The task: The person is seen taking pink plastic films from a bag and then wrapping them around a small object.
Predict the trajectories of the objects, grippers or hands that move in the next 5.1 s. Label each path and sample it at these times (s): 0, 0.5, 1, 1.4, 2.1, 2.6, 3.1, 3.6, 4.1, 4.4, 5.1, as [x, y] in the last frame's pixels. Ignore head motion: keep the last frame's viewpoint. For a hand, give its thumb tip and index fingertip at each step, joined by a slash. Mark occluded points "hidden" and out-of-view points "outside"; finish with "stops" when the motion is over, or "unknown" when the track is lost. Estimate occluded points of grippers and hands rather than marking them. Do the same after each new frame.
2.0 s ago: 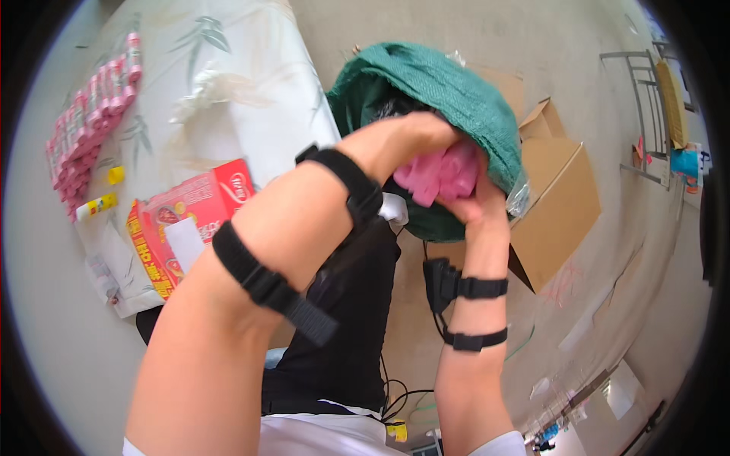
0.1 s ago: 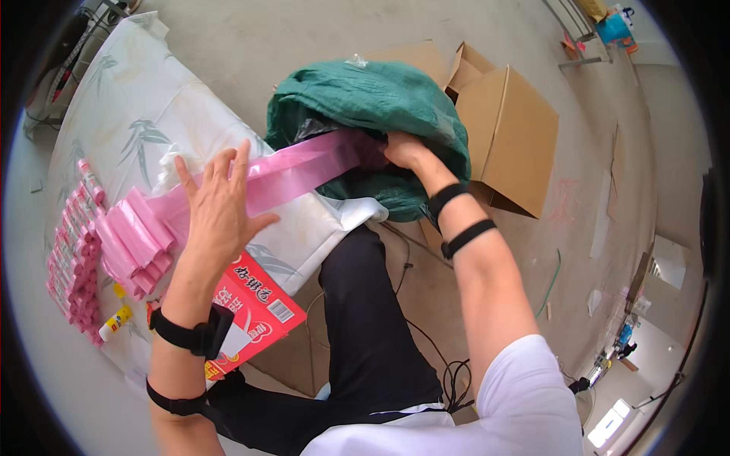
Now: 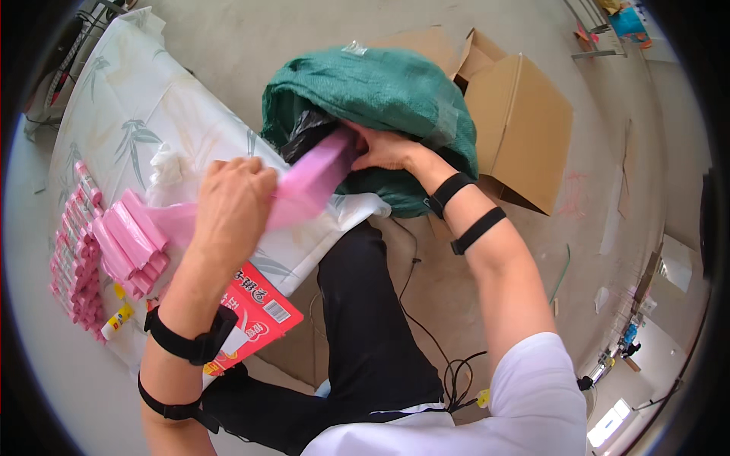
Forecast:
pink plastic roll with loose tail: [310, 177] [410, 185] [398, 208] [400, 213] [384, 208] hidden outside [224, 413] [231, 383] [259, 401] [277, 438]
left hand: [268, 206]/[268, 187] [411, 252]/[420, 228] [415, 288]/[425, 261] [415, 303]/[429, 269] [311, 441]/[312, 428] unknown
right hand: [353, 165]/[345, 140] [413, 127]/[395, 126] [371, 124]/[364, 111] [370, 125]/[369, 110] [430, 213]/[434, 183] unknown

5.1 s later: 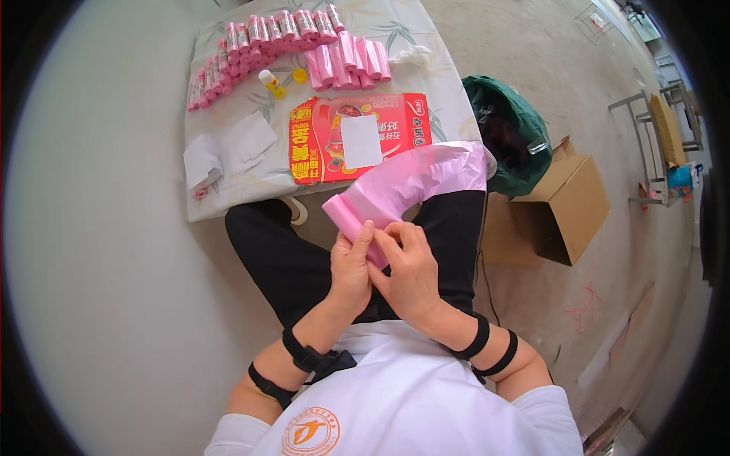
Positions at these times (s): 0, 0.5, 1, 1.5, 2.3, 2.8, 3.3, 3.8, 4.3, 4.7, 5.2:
pink plastic roll with loose tail: [355, 229] [362, 224] [393, 227] [418, 294] [402, 299] [400, 297] [408, 297] [411, 292] [403, 307] [427, 309] [451, 256]
left hand: [367, 221]/[372, 213] [372, 212]/[376, 204] [397, 212]/[409, 205] [415, 280]/[417, 277] [406, 296]/[401, 287] [400, 285]/[397, 281] [412, 300]/[412, 291] [409, 277]/[405, 278] [403, 276]/[395, 268] [408, 314]/[419, 301] [435, 276]/[447, 252]
right hand: [367, 256]/[377, 240] [372, 253]/[385, 239] [422, 259]/[426, 242] [447, 314]/[448, 297] [421, 310]/[424, 300] [416, 311]/[419, 295] [424, 312]/[425, 295] [423, 313]/[428, 299] [420, 321]/[423, 310] [431, 315]/[432, 315] [453, 285]/[459, 248]

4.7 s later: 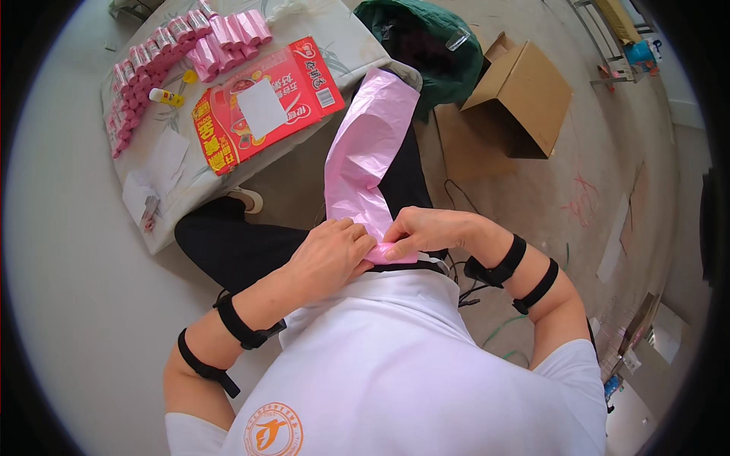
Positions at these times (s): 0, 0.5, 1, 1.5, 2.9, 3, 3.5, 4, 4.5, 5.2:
pink plastic roll with loose tail: [382, 252] [363, 185] [363, 194] [371, 140] [397, 157] [390, 145] [364, 152] [366, 137] [385, 144] [420, 98]
left hand: [363, 264]/[370, 246] [355, 215]/[354, 183] [360, 216]/[357, 192] [339, 155]/[342, 114] [362, 161]/[365, 133] [356, 162]/[354, 134] [372, 194]/[369, 170] [346, 149]/[351, 104] [374, 169]/[372, 129] outside
right hand: [388, 258]/[393, 257] [380, 218]/[371, 173] [397, 179]/[401, 160] [385, 141]/[378, 117] [415, 211]/[402, 133] [415, 195]/[400, 97] [413, 156]/[416, 131] [394, 151]/[395, 124] [422, 148]/[420, 144] [473, 101]/[476, 42]

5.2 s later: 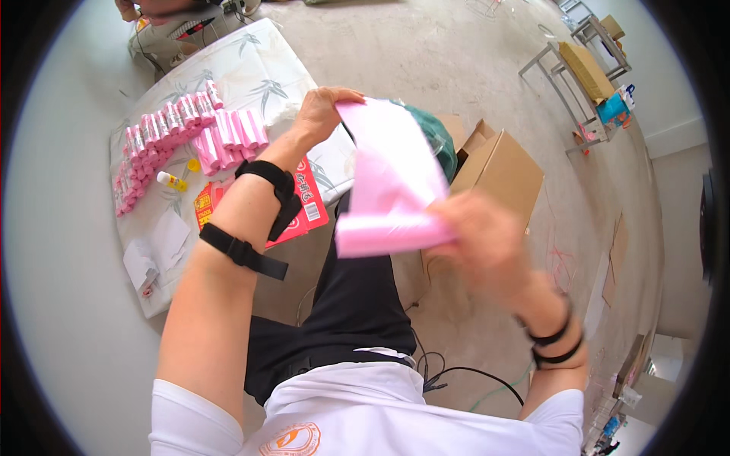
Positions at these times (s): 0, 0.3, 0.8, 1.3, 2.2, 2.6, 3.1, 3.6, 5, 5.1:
pink plastic roll with loose tail: [394, 233] [362, 302] [358, 320] [365, 319] [369, 315] [360, 317] [357, 318] [355, 321] [364, 316] [365, 316]
left hand: [345, 110]/[363, 98] [324, 209]/[340, 178] [351, 318]/[362, 300] [351, 329]/[361, 315] [360, 321]/[361, 310] [351, 301]/[339, 308] [346, 306]/[341, 311] [347, 307]/[341, 312] [358, 325]/[355, 318] [358, 325]/[355, 318]
right hand: [429, 251]/[434, 209] [378, 310]/[377, 294] [375, 329]/[373, 315] [373, 322]/[373, 313] [382, 324]/[385, 312] [375, 325]/[381, 313] [380, 331]/[381, 318] [381, 333]/[379, 327] [381, 316]/[386, 314] [381, 316]/[386, 313]

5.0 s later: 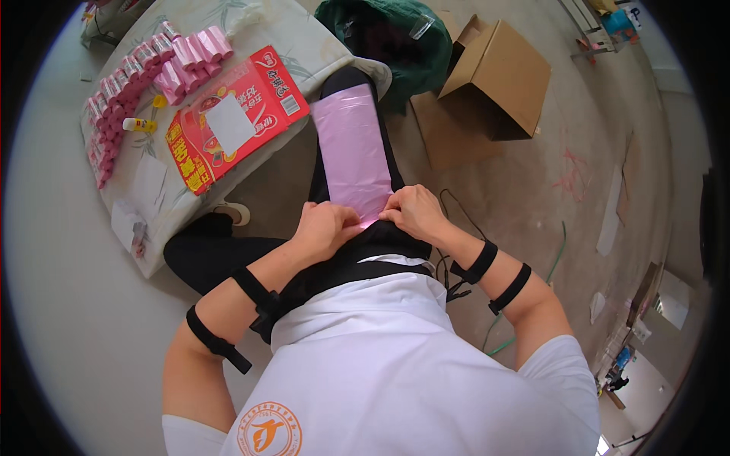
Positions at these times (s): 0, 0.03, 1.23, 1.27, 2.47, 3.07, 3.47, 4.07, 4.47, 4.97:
pink plastic roll with loose tail: [365, 219] [366, 219] [375, 220] [375, 222] [77, 181] [138, 205] [178, 206] [175, 206] [172, 201] [168, 198]
left hand: [359, 230]/[355, 223] [359, 230]/[354, 223] [369, 230]/[360, 227] [369, 229]/[361, 228] [67, 189]/[63, 187] [140, 218]/[131, 208] [181, 220]/[175, 213] [177, 213]/[172, 215] [171, 204]/[165, 203] [174, 205]/[168, 204]
right hand: [385, 217]/[390, 214] [385, 216]/[390, 212] [390, 223]/[391, 219] [389, 224]/[391, 220] [75, 164]/[68, 163] [145, 199]/[134, 196] [191, 205]/[180, 199] [182, 201]/[173, 194] [182, 198]/[179, 193] [175, 193]/[164, 187]

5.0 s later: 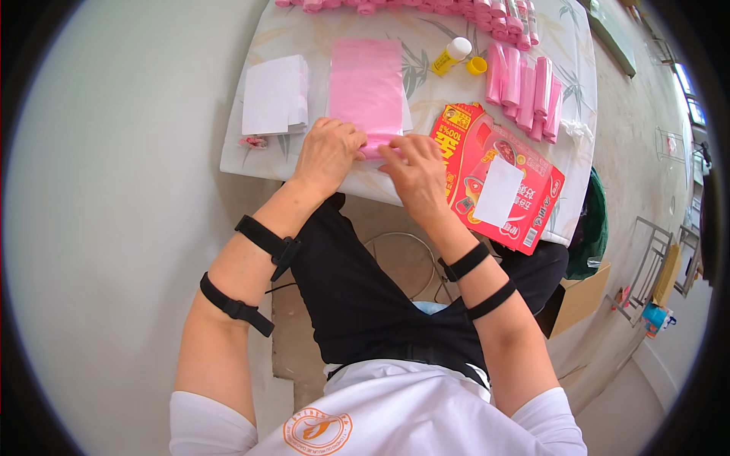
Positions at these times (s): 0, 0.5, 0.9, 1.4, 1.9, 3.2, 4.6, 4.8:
pink plastic roll with loose tail: [371, 149] [350, 148] [333, 200] [340, 232] [335, 242] [345, 245] [361, 247] [371, 250]
left hand: [359, 155]/[357, 148] [349, 180]/[357, 177] [353, 201]/[362, 195] [354, 227]/[356, 217] [349, 222]/[358, 212] [356, 227]/[365, 211] [370, 230]/[372, 208] [365, 224]/[374, 202]
right hand: [391, 162]/[393, 145] [376, 170]/[378, 156] [371, 228]/[368, 201] [378, 256]/[381, 231] [375, 282]/[380, 262] [382, 268]/[388, 244] [390, 260]/[393, 246] [427, 248]/[440, 214]

